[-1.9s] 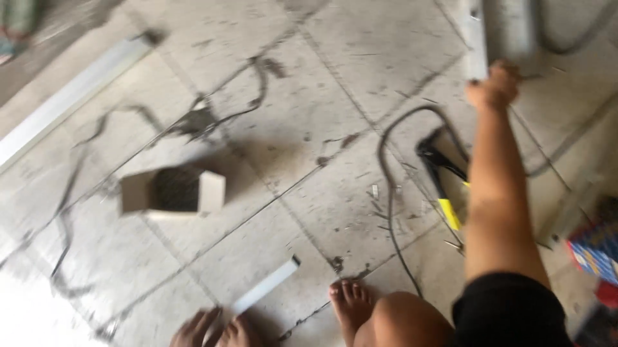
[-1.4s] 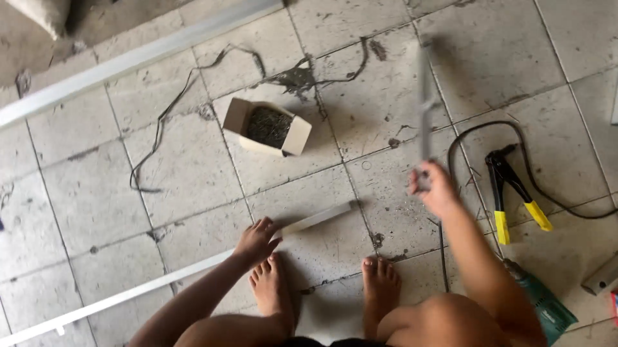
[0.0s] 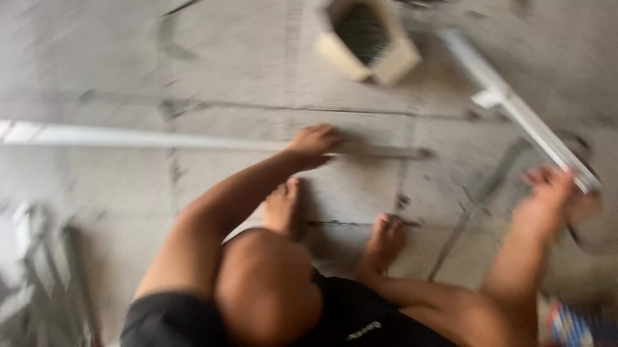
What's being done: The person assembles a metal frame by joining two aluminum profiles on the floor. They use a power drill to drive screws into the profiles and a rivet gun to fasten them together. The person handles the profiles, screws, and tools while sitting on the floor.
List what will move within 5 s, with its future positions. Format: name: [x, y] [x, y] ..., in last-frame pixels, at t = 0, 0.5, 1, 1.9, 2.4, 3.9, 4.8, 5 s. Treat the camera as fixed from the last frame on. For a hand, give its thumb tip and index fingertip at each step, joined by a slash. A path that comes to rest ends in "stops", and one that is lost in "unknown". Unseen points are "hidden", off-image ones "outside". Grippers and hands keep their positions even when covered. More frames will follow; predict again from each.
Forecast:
long aluminum profile: [212, 143] [252, 149] [261, 161] [281, 174] [362, 171] [329, 181] [272, 178] [262, 175]
short aluminum profile with bracket: [517, 108] [482, 131] [577, 208] [474, 186] [459, 185] [459, 161] [462, 164] [461, 169]
left hand: [335, 157]/[344, 138] [342, 159]/[347, 146] [347, 173]/[353, 162] [356, 186]/[362, 178] [355, 181]/[358, 173] [424, 185]/[422, 173] [418, 184]/[426, 162] [419, 184]/[427, 161]
right hand: [568, 172]/[577, 186] [499, 199]/[504, 194] outside [494, 114]/[494, 116] [484, 113]/[473, 127] [446, 210]/[462, 200] [451, 177]/[465, 168] [453, 174]/[464, 168]

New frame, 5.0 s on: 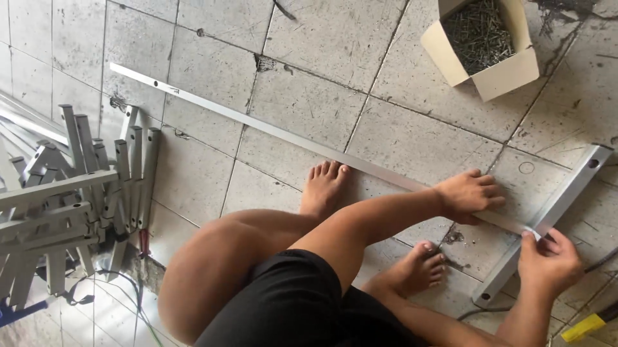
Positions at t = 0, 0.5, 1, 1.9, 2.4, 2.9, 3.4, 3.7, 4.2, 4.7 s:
long aluminum profile: [314, 147] [340, 149] [339, 150] [335, 142] [449, 198] [449, 198] [449, 199] stops
short aluminum profile with bracket: [544, 224] [546, 228] [537, 225] [543, 220] [545, 211] [545, 213] [543, 214] [540, 213] [533, 213] [535, 214]
green power drill: outside outside outside outside [563, 302] [565, 296] [574, 297] [572, 290] [589, 282] [590, 274]
left hand: [481, 221]/[502, 198] [487, 238]/[546, 214] [514, 234]/[555, 233] [504, 234]/[556, 232] [507, 234]/[543, 232] [508, 232]/[542, 231] [507, 232]/[546, 232] [504, 231]/[543, 231] stops
right hand: [530, 226]/[548, 224] [579, 315]/[600, 315] outside outside outside/[585, 330] outside/[583, 319] outside/[588, 317] outside/[569, 305] [561, 323]/[552, 283] [549, 308]/[548, 272]

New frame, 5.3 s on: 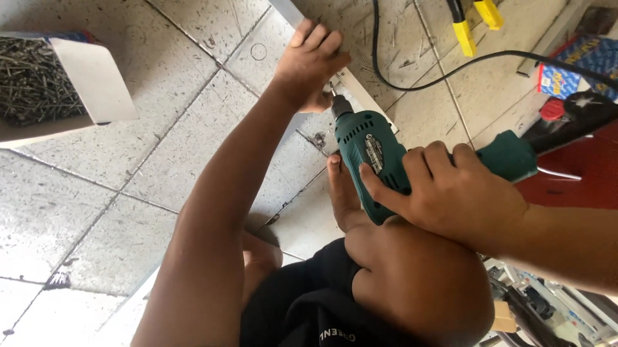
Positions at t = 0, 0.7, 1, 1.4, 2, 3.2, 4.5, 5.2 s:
long aluminum profile: [287, 135] [285, 131] [269, 151] [276, 204] [276, 204] [276, 204] [276, 204] [189, 244]
short aluminum profile with bracket: [333, 63] [327, 58] [324, 51] [333, 59] stops
green power drill: [375, 159] [381, 150] [489, 159] [448, 130] [453, 136] stops
black rivet gun with yellow grips: [473, 19] [473, 19] [473, 19] [473, 19] outside [437, 150] [390, 154] [371, 109]
left hand: [329, 101]/[347, 60] [331, 106]/[349, 63] [338, 100]/[356, 52] [1, 124]/[21, 93] [35, 100]/[30, 81] [404, 167]/[423, 149] [392, 164]/[398, 110] [333, 94]/[346, 55]
right hand: [395, 183]/[365, 165] [419, 176]/[375, 151] [513, 204]/[518, 148] [450, 149]/[441, 145] [465, 6]/outside [444, 170]/[461, 178] [403, 190]/[393, 143] [372, 129]/[379, 105]

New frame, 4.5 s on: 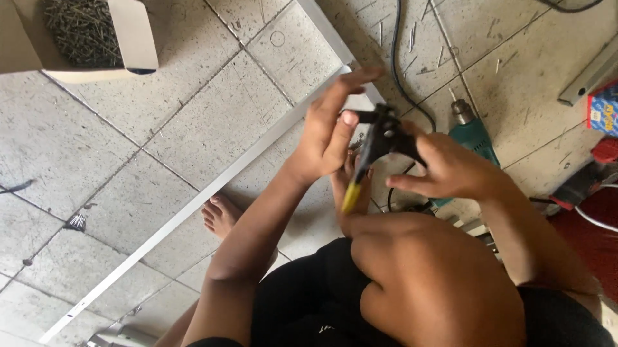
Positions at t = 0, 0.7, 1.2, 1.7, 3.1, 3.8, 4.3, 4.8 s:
long aluminum profile: [198, 200] [179, 208] [165, 214] [159, 217] [185, 206] stops
black rivet gun with yellow grips: [381, 145] [371, 104] [361, 108] [358, 107] [360, 100] [377, 114] stops
left hand: [347, 112]/[369, 72] [340, 90]/[355, 54] [336, 87]/[356, 56] [340, 90]/[354, 58] [360, 90]/[363, 94] [330, 89]/[365, 91] [333, 84]/[364, 87] [335, 84]/[367, 88]
right hand: [387, 178]/[385, 133] [370, 123]/[379, 100] [367, 126]/[374, 100] [367, 127]/[371, 99] [373, 123]/[377, 93] [398, 146]/[415, 138] [388, 148]/[415, 139] [388, 147]/[407, 142]

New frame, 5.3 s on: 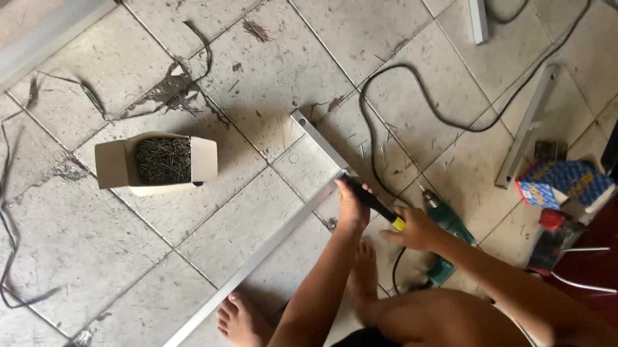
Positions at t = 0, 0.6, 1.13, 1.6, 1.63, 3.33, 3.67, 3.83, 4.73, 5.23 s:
long aluminum profile: [253, 262] [253, 262] [253, 262] outside outside hidden hidden hidden hidden hidden
short aluminum profile with bracket: [338, 162] [338, 162] [338, 162] [355, 159] [351, 159] hidden hidden hidden outside outside
black rivet gun with yellow grips: [373, 202] [441, 166] [441, 128] [431, 135] stops
left hand: [339, 175]/[357, 175] [436, 150]/[431, 150] outside outside outside unknown
right hand: [384, 233]/[398, 214] [462, 211]/[467, 218] [443, 154]/[457, 143] [360, 199]/[361, 164] [359, 198]/[360, 166] outside outside outside outside outside

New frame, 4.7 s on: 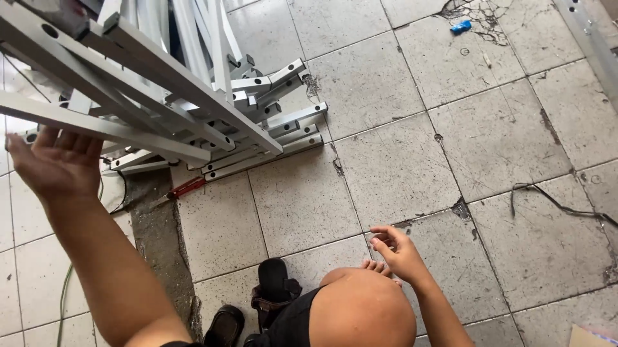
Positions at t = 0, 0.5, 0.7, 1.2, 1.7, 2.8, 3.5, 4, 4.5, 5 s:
short aluminum profile with bracket: [97, 127] [130, 122] [124, 110] [95, 94] [85, 107] hidden hidden hidden hidden hidden
left hand: [16, 131]/[57, 111] [112, 103]/[88, 102] [121, 91]/[119, 87] [114, 104]/[115, 103] [112, 114]/[93, 113] [478, 258]/[493, 237] outside outside outside outside
right hand: [374, 241]/[369, 232] [400, 246]/[396, 234] [392, 247]/[388, 237] [386, 246]/[384, 236] [386, 245]/[384, 236] [533, 346]/[538, 328] outside outside outside outside

